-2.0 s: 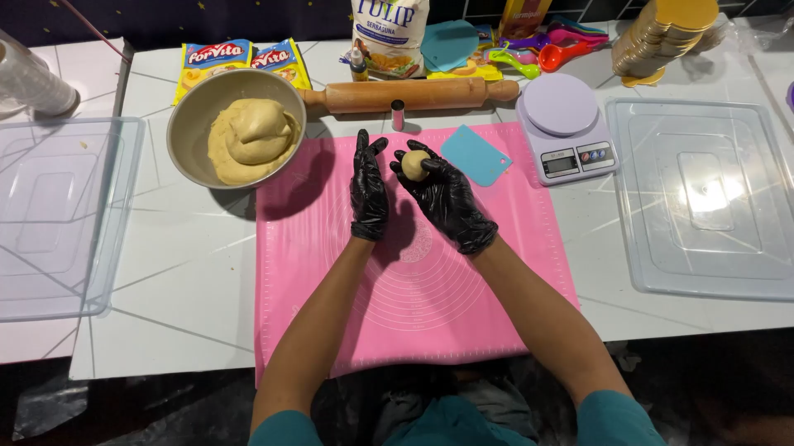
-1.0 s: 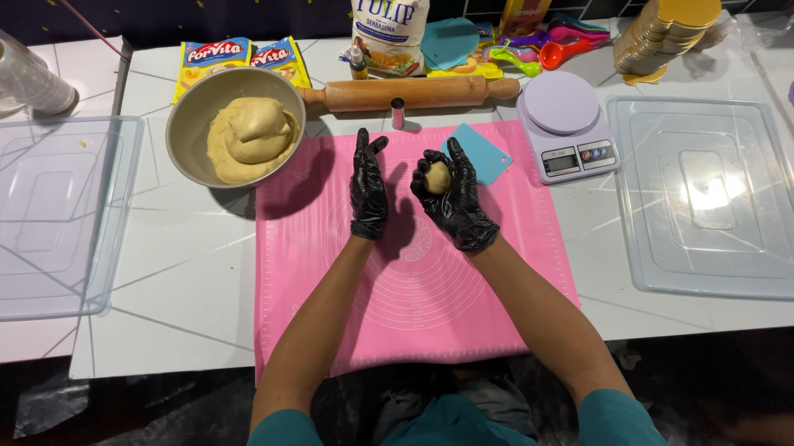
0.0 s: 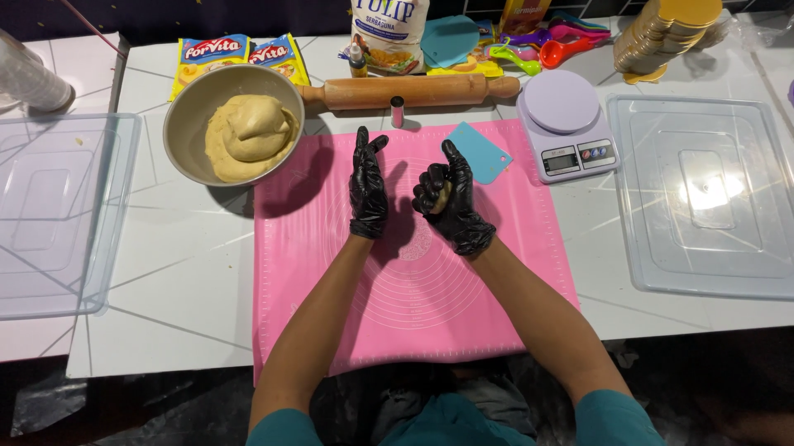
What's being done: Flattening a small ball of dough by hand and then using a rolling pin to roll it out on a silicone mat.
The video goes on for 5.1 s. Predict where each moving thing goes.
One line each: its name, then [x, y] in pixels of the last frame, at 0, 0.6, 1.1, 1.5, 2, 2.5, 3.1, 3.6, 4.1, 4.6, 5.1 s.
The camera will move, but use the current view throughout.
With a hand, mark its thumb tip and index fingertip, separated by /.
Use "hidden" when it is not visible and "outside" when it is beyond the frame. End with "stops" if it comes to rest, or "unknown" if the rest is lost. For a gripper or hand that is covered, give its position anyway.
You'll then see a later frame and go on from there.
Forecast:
small ball of dough: [442, 196] [438, 182] [429, 160] [443, 193] [431, 175] [434, 189] [436, 196] [415, 160] [446, 187] [428, 174] [422, 166]
left hand: [396, 162]/[381, 141] [400, 159]/[375, 139] [374, 157]/[380, 139] [406, 163]/[384, 140] [378, 160]/[373, 142] [396, 158]/[377, 142] [396, 156]/[384, 136] [384, 159]/[374, 142] [377, 153]/[383, 134] [380, 159]/[371, 141] [397, 163]/[378, 145]
right hand: [451, 155]/[439, 187] [445, 149]/[435, 160] [442, 143]/[415, 148] [453, 153]/[433, 176] [449, 140]/[430, 143] [451, 150]/[424, 169] [462, 146]/[437, 177] [427, 153]/[417, 150] [466, 151]/[445, 175] [438, 144]/[428, 146] [433, 149]/[419, 150]

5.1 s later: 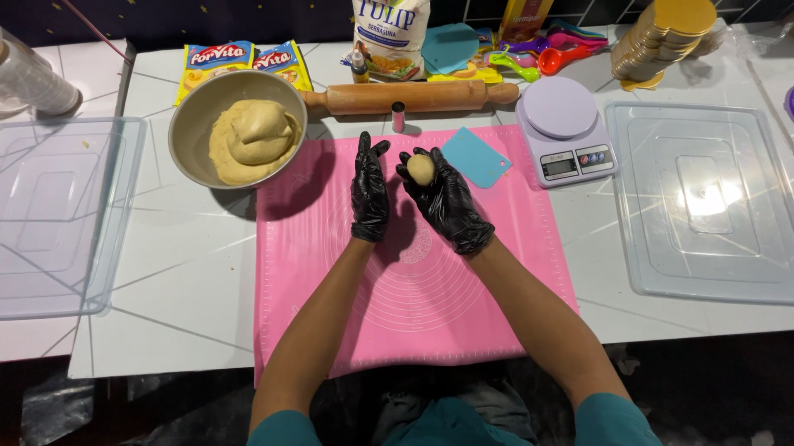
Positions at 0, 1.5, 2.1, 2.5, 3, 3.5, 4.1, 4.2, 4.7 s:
small ball of dough: [421, 168] [428, 164] [432, 192] [428, 177] [415, 167] [442, 191] [434, 180] [438, 183] [430, 161]
right hand: [432, 152]/[418, 153] [439, 148]/[415, 150] [454, 156]/[433, 182] [444, 146]/[428, 146] [428, 153]/[418, 152] [463, 153]/[441, 181] [447, 148]/[429, 149] [450, 150]/[431, 154] [444, 144]/[420, 147]

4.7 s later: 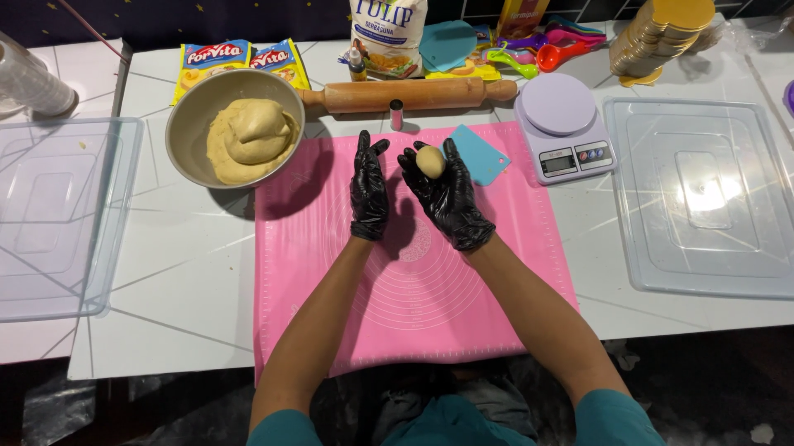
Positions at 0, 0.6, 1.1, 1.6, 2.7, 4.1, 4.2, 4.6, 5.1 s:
small ball of dough: [429, 161] [415, 174] [436, 191] [424, 163] [432, 182] [396, 192] [393, 189] [396, 180] [415, 172]
left hand: [395, 165]/[378, 147] [376, 159]/[376, 143] [400, 163]/[382, 143] [374, 160]/[382, 143] [398, 162]/[380, 143] [365, 142]/[392, 154] [368, 145]/[409, 148] [369, 146]/[401, 146] [377, 151]/[411, 153]
right hand: [444, 143]/[419, 147] [438, 152]/[420, 169] [449, 149]/[434, 173] [437, 149]/[413, 150] [446, 149]/[433, 155] [380, 216]/[379, 161] [383, 216]/[384, 162] [385, 211]/[392, 155] [385, 205]/[400, 148]

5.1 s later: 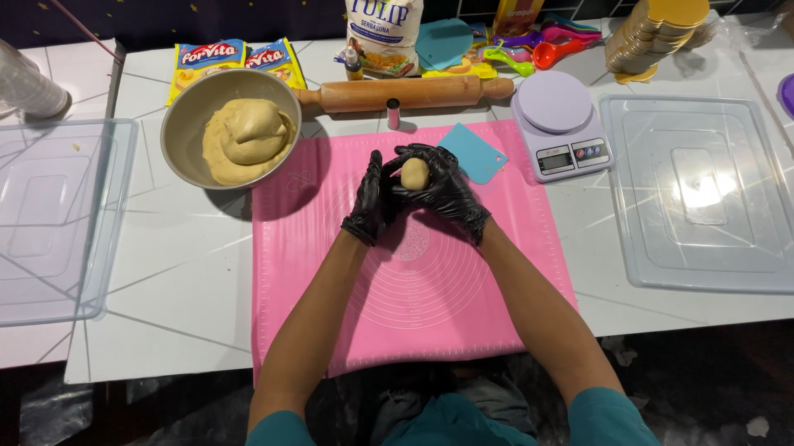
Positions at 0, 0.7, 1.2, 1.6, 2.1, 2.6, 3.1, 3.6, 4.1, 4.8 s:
small ball of dough: [414, 173] [424, 172] [403, 181] [410, 171] [400, 171] [401, 171] [402, 169] [376, 156] [394, 161] [417, 184]
round gold cake board with tab: [677, 9] [677, 9] [677, 9] [677, 9] [677, 9] [676, 3] [662, 1] [425, 175] [409, 192] [409, 192]
left hand: [375, 152]/[409, 154] [410, 166]/[427, 155] [382, 153]/[410, 151] [383, 153]/[410, 152] [374, 149]/[406, 153] [376, 150]/[406, 153] [376, 148]/[405, 152] [351, 145]/[373, 136] [367, 144]/[392, 136] [368, 156]/[365, 133]
right hand: [385, 206]/[399, 149] [387, 188]/[408, 150] [380, 212]/[395, 149] [398, 194]/[406, 152] [499, 85]/[524, 55] [660, 59]/[698, 5] outside [408, 190]/[414, 196] [392, 180]/[407, 126] [412, 205]/[416, 168]

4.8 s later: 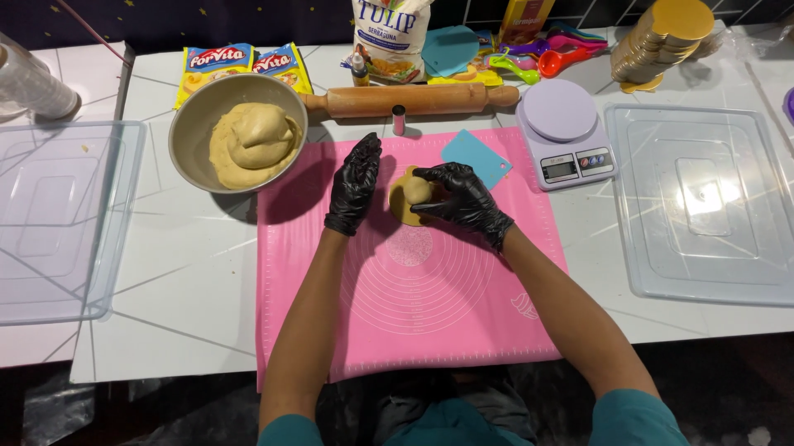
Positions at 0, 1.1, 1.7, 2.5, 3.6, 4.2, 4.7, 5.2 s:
left hand: [370, 161]/[367, 137] [413, 236]/[395, 158] stops
right hand: [413, 210]/[417, 173] [409, 243]/[403, 194] [421, 236]/[413, 201] [410, 215]/[402, 189] [412, 238]/[402, 207] [402, 217]/[395, 193] [429, 215]/[420, 194] [423, 237]/[411, 213]

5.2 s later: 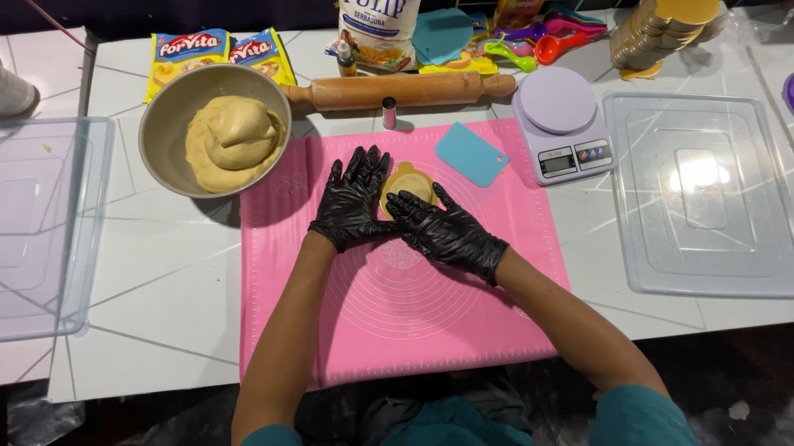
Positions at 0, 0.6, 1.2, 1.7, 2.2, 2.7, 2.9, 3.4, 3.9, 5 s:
right hand: [417, 238]/[404, 213] [434, 230]/[418, 203] [397, 223]/[385, 199] [426, 213]/[410, 186] [422, 238]/[405, 212] [427, 237]/[407, 206] [428, 220]/[413, 195] [405, 228]/[395, 206] [405, 218]/[400, 203] [420, 222]/[408, 199]

